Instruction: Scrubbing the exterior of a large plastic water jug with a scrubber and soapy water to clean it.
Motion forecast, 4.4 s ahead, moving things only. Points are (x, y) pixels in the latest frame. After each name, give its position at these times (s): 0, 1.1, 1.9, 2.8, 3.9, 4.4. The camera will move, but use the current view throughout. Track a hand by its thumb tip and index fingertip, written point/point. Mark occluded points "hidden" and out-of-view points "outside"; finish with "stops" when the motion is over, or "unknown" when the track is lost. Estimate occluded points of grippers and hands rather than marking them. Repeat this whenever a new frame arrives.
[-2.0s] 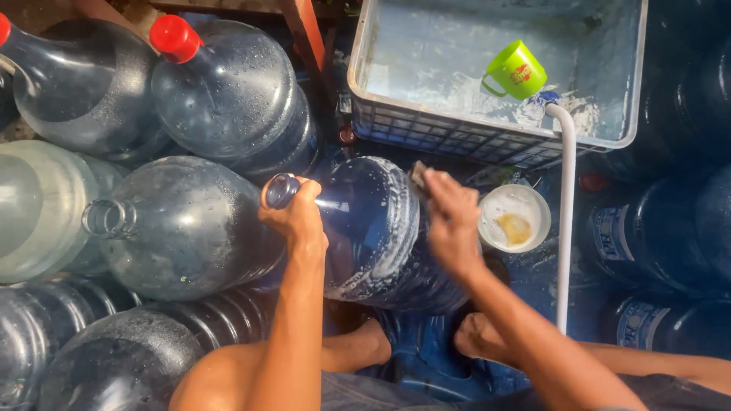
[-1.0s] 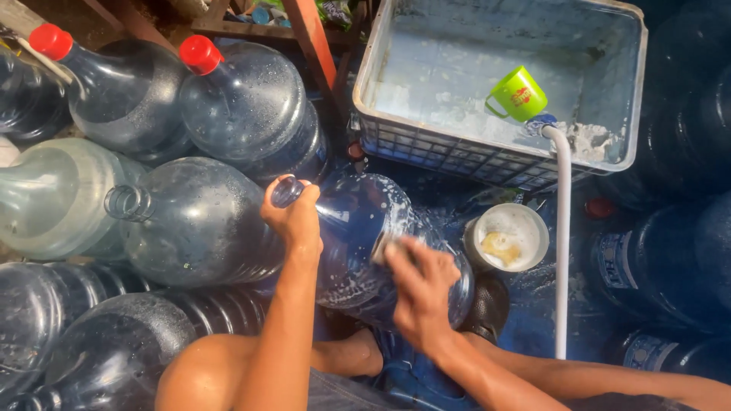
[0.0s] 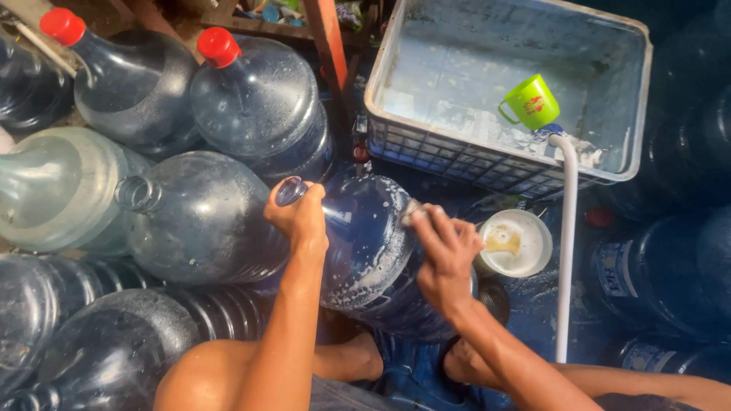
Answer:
soapy blue water jug: (371, 249) (379, 264) (378, 261) (363, 239) (374, 225) (375, 241)
small brown scrubbing pad: (412, 213) (505, 202) (502, 204) (413, 219) (366, 290) (388, 275)
left hand: (320, 190)/(299, 178) (325, 215)/(310, 195) (323, 216)/(308, 202) (309, 198)/(296, 186) (292, 196)/(272, 186) (319, 195)/(293, 184)
right hand: (427, 251)/(407, 221) (511, 223)/(511, 192) (507, 218)/(510, 196) (425, 251)/(415, 213) (392, 288)/(365, 284) (416, 300)/(392, 263)

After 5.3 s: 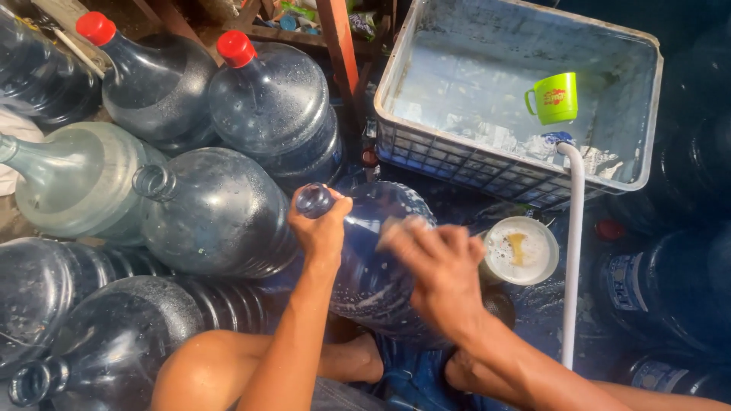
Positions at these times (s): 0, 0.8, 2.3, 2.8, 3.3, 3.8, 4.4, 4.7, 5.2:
soapy blue water jug: (375, 257) (378, 245) (388, 265) (378, 287) (379, 270) (387, 262) (384, 240) (386, 228) (375, 244)
small brown scrubbing pad: (392, 233) (380, 256) (358, 250) (370, 207) (386, 219) (477, 219) (484, 206) (377, 252) (413, 239)
left hand: (350, 204)/(327, 189) (376, 201)/(353, 195) (345, 215)/(337, 202) (362, 224)/(344, 200) (348, 207)/(329, 191) (352, 209)/(337, 190) (331, 182)/(301, 165) (333, 172)/(311, 158) (338, 186)/(318, 168)
right hand: (419, 265)/(382, 236) (424, 274)/(375, 241) (363, 271)/(363, 223) (388, 229)/(378, 204) (422, 254)/(387, 217) (488, 240)/(476, 213) (491, 224)/(486, 202) (404, 272)/(389, 248) (431, 264)/(412, 232)

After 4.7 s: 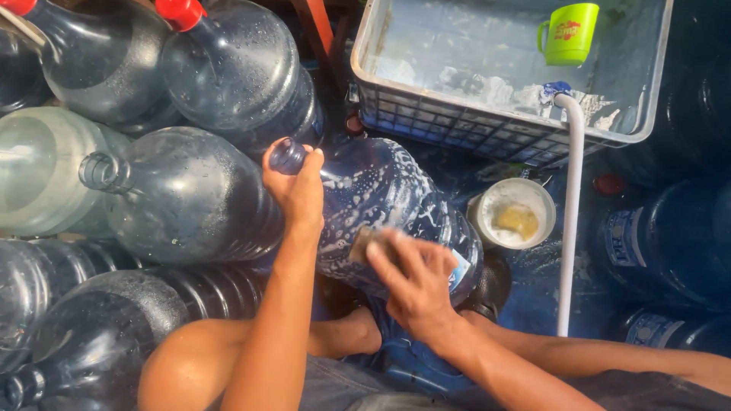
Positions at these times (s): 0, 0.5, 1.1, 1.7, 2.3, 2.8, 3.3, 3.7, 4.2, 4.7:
soapy blue water jug: (377, 215) (365, 232) (383, 241) (384, 246) (387, 244) (390, 250) (366, 233) (365, 235) (362, 239) (368, 232)
small brown scrubbing pad: (365, 244) (405, 228) (372, 228) (383, 182) (370, 179) (399, 173) (386, 247) (411, 243) (389, 226) (349, 281)
left hand: (315, 157)/(289, 143) (322, 172)/(298, 154) (359, 193)/(347, 172) (373, 177)/(351, 171) (338, 171)/(345, 170) (346, 172)/(348, 168) (312, 151)/(302, 154) (322, 178)/(299, 164) (318, 185)/(297, 172) (314, 176)/(290, 164)
right hand: (397, 263)/(378, 240) (426, 253)/(403, 221) (420, 250)/(371, 215) (404, 218)/(384, 182) (360, 215)/(377, 182) (407, 196)/(397, 170) (420, 271)/(390, 235) (432, 261)/(411, 230) (411, 253)/(388, 227) (383, 291)/(356, 280)

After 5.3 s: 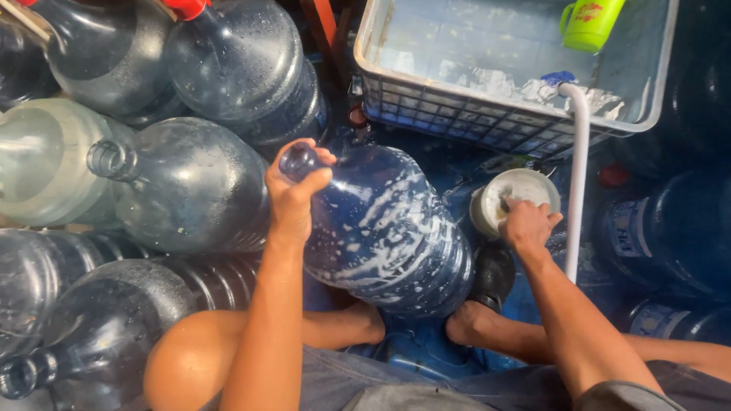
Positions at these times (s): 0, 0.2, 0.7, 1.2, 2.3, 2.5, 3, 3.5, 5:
soapy blue water jug: (380, 228) (375, 229) (362, 231) (360, 220) (371, 235) (370, 231) (380, 242) (375, 242) (365, 228)
small brown scrubbing pad: (505, 207) (496, 187) (414, 209) (367, 243) (404, 185) (362, 236) (401, 192) (379, 201) (410, 219)
left hand: (330, 179)/(310, 150) (321, 167)/(297, 150) (311, 171)/(287, 156) (311, 167)/(286, 150) (332, 177)/(312, 156) (349, 188)/(334, 167) (360, 219)/(352, 188) (361, 215)/(353, 185) (319, 170)/(296, 150)
right hand: (512, 216)/(502, 200) (496, 208)/(496, 186) (426, 240)/(407, 207) (406, 268)/(371, 233) (422, 227)/(395, 192) (408, 254)/(364, 225) (435, 238)/(395, 196) (416, 227)/(381, 192) (431, 237)/(407, 209)

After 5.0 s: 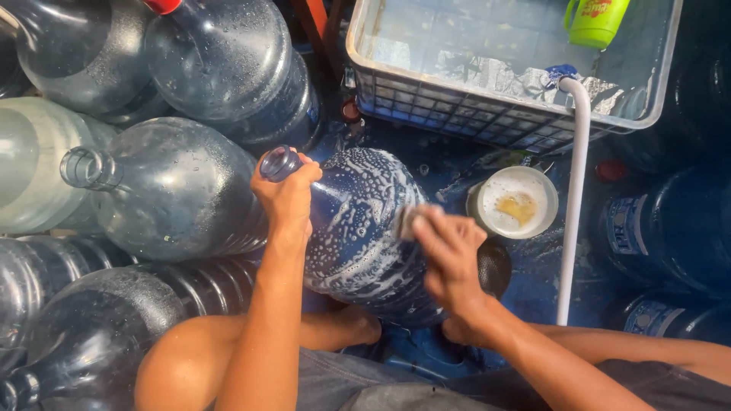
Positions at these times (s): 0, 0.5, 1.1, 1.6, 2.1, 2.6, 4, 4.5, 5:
soapy blue water jug: (365, 231) (365, 230) (366, 235) (368, 218) (371, 210) (362, 225) (374, 239) (385, 242) (370, 216)
small brown scrubbing pad: (411, 223) (404, 190) (390, 247) (414, 197) (361, 271) (404, 194) (366, 184) (392, 156) (389, 244)
left hand: (318, 173)/(294, 152) (313, 171)/(292, 152) (320, 192)/(304, 163) (312, 186)/(301, 157) (305, 184)/(292, 159) (316, 192)/(297, 164) (351, 206)/(342, 158) (361, 197)/(346, 158) (328, 167)/(305, 141)
right hand: (433, 241)/(408, 214) (421, 229)/(399, 199) (417, 265)/(391, 242) (434, 248)/(407, 214) (381, 272)/(361, 261) (423, 233)/(392, 202) (393, 221)/(364, 186) (411, 191)/(388, 157) (417, 268)/(396, 237)

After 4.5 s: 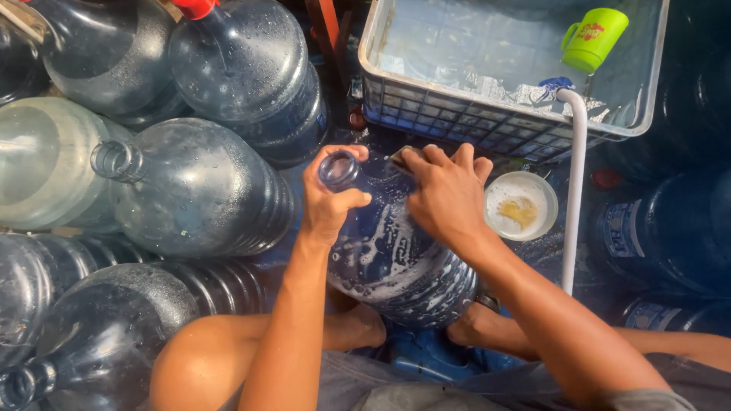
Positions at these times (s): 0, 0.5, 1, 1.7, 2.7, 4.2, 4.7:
soapy blue water jug: (394, 242) (378, 218) (371, 223) (372, 230) (370, 232) (381, 248) (376, 232)
small brown scrubbing pad: (402, 159) (398, 243) (425, 205) (372, 280) (397, 250) (434, 203) (388, 259)
left hand: (371, 198)/(358, 159) (339, 168)/(317, 143) (327, 163)/(300, 146) (314, 178)/(294, 161) (322, 203)/(314, 171) (348, 205)/(330, 171) (338, 208)/(323, 175)
right hand: (420, 193)/(398, 160) (426, 268)/(406, 237) (420, 249)/(413, 219) (391, 287)/(371, 279) (431, 266)/(403, 239) (448, 242)/(426, 208) (432, 278)/(393, 251)

